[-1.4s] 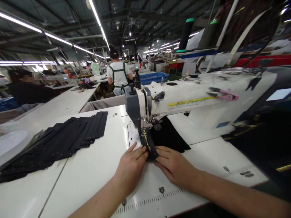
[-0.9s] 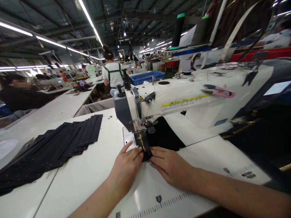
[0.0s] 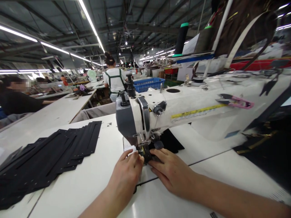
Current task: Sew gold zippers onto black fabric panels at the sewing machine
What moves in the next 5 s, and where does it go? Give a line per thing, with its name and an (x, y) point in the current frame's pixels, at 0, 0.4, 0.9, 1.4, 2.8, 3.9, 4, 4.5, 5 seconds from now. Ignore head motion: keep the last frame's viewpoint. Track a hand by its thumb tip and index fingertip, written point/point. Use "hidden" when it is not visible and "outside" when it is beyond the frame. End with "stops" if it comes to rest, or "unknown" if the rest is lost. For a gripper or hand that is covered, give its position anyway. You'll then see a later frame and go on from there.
black fabric panel with gold zipper: (164, 143) (165, 141) (164, 139) (164, 138) (168, 172) (177, 175) (172, 181) (174, 190) (168, 190)
left hand: (141, 163)/(145, 161) (139, 162)/(145, 158) (142, 159)/(143, 159) (140, 158)/(142, 158) (138, 177)/(139, 193) (141, 170)/(144, 163) (141, 165)/(144, 161) (138, 157)/(143, 157) (142, 161)/(145, 160)
right hand: (154, 167)/(148, 166) (150, 157)/(145, 154) (149, 155)/(145, 155) (149, 154)/(144, 155) unknown

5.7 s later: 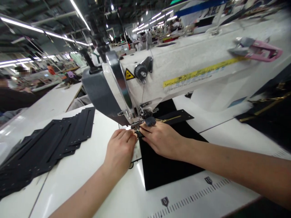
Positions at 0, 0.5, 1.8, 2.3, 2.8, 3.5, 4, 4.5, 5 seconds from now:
black fabric panel with gold zipper: (166, 162) (162, 158) (146, 166) (155, 184) (166, 167) (168, 166) (172, 165) (168, 172) (168, 171)
left hand: (137, 139)/(138, 138) (135, 136)/(137, 138) (135, 164)/(142, 160) (142, 146)/(145, 146) (130, 170)/(139, 168) (137, 154)/(143, 150) (137, 153)/(142, 153) (135, 148)/(142, 142) (135, 149)/(143, 144)
right hand: (143, 138)/(140, 134) (143, 135)/(139, 133) (174, 195)/(159, 194) (187, 168)/(165, 168) (158, 136)/(157, 136) (175, 119)/(168, 116) (165, 117)/(167, 117) (148, 143)/(141, 135) (147, 145)/(141, 136)

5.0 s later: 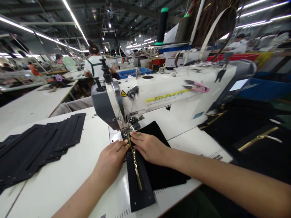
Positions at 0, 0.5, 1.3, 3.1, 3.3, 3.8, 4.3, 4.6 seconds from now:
black fabric panel with gold zipper: (149, 168) (148, 167) (147, 146) (136, 146) (142, 135) (143, 124) (143, 133) (143, 130)
left hand: (123, 151)/(130, 147) (125, 150)/(130, 147) (125, 164)/(132, 159) (122, 151)/(129, 146) (121, 155)/(129, 149) (125, 149)/(125, 151) (124, 152)/(131, 150) (125, 145)/(128, 146)
right hand: (134, 148)/(129, 140) (134, 146)/(129, 140) (138, 164)/(128, 155) unknown

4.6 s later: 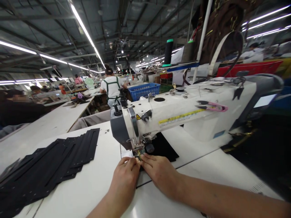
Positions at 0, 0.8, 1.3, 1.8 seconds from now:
black fabric panel with gold zipper: (157, 148) (157, 146) (157, 142) (158, 141)
left hand: (139, 166)/(142, 166) (137, 167)/(141, 166) (137, 162)/(139, 163) (136, 161)/(138, 163)
right hand: (145, 168)/(139, 163) (148, 161)/(141, 159) (145, 159)/(139, 158) (144, 158)/(139, 159)

